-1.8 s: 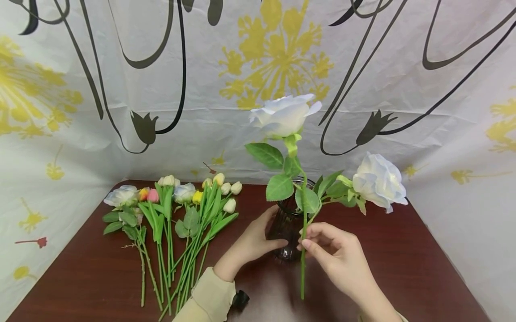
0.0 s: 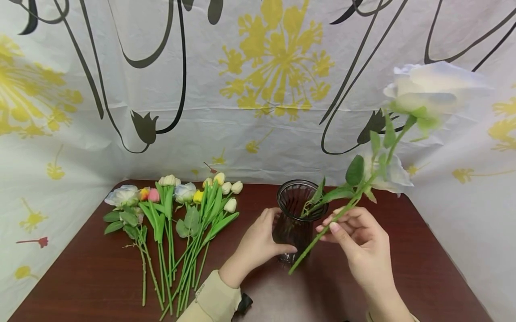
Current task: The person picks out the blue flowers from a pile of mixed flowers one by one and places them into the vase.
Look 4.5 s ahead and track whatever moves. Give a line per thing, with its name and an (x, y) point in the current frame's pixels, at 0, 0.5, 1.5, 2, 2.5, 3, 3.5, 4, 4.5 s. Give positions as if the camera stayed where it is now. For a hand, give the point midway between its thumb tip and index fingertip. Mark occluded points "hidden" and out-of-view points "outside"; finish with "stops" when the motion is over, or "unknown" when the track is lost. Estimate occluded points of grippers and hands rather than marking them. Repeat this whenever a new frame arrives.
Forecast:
pale blue rose with long leafy stem: (385, 161) (419, 181) (439, 200) (448, 204) (455, 208) (451, 203) (442, 203) (431, 203) (413, 199)
right hand: (336, 221) (349, 216) (376, 207) (385, 208) (387, 206) (379, 206) (370, 206) (351, 208) (340, 209)

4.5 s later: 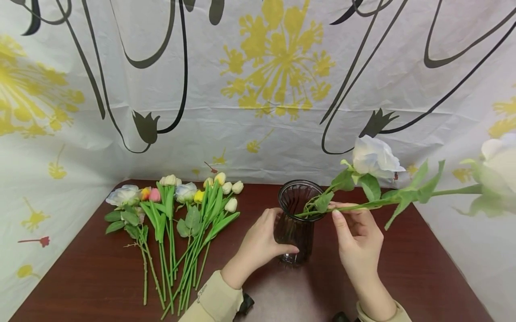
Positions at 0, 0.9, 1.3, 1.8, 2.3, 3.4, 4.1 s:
pale blue rose with long leafy stem: (413, 198) (373, 207) (369, 209) (375, 212) (383, 209) stops
left hand: (296, 230) (295, 229) (296, 229) (295, 230) (295, 229) (293, 228) (279, 228)
right hand: (340, 208) (323, 214) (320, 213) (326, 209) (325, 206) (311, 213) (310, 214)

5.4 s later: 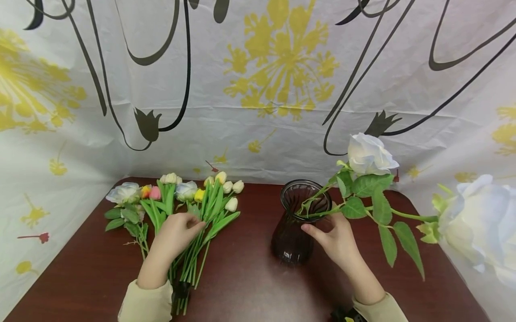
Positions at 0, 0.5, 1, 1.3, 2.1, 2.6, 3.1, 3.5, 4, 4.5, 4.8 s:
pale blue rose with small leaf cluster: (192, 211) (192, 211) (192, 211) (192, 211) (191, 222) (192, 222) (188, 219) (188, 214) (185, 205) (186, 197) (192, 190)
left hand: (205, 228) (186, 236) (189, 241) (190, 242) (190, 243) (190, 248) (187, 245) (187, 238) (189, 230) (193, 214) (200, 212)

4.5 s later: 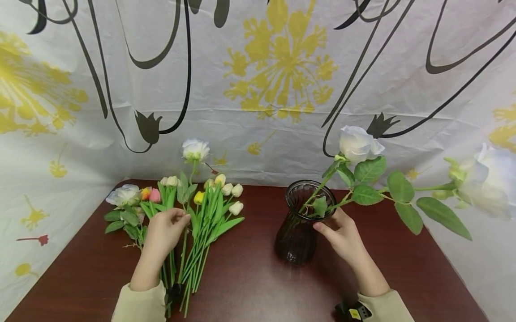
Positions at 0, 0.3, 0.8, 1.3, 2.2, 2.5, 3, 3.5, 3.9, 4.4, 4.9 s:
pale blue rose with small leaf cluster: (187, 197) (193, 190) (207, 191) (221, 195) (236, 210) (248, 218) (268, 235) (280, 244) (290, 248) (295, 249) (303, 245)
left hand: (194, 216) (200, 214) (213, 220) (223, 226) (235, 240) (241, 245) (257, 257) (267, 265) (272, 271) stops
right hand: (318, 214) (319, 214) (321, 214) (323, 212) (357, 205) (351, 211) (322, 223) (313, 231) (309, 236) (309, 239) (318, 236)

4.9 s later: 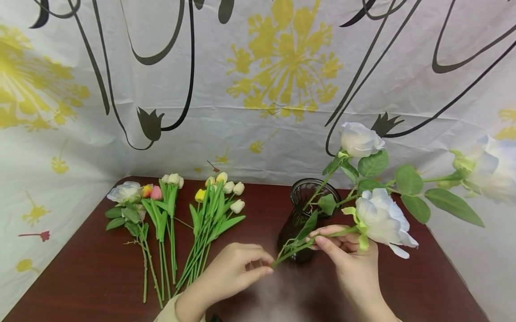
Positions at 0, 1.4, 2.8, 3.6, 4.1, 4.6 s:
pale blue rose with small leaf cluster: (306, 244) (367, 224) (408, 215) (417, 215) (417, 213) (410, 212)
left hand: (278, 270) (271, 245) (301, 226) (301, 231) stops
right hand: (321, 235) (402, 216) (463, 210) (488, 214) (488, 214) (473, 213)

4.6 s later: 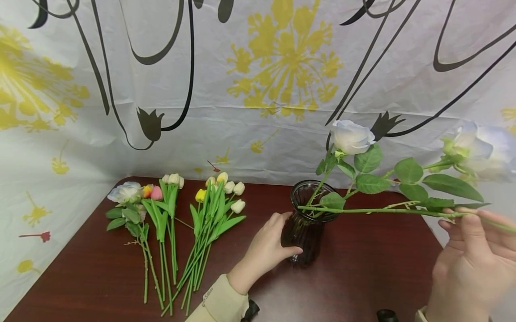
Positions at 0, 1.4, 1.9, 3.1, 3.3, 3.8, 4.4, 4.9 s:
pale blue rose with small leaf cluster: (411, 211) (396, 211) (377, 210) (341, 211) stops
right hand: (475, 213) (441, 211) (420, 208) (354, 208) (355, 207) (354, 206) (353, 202) (347, 205)

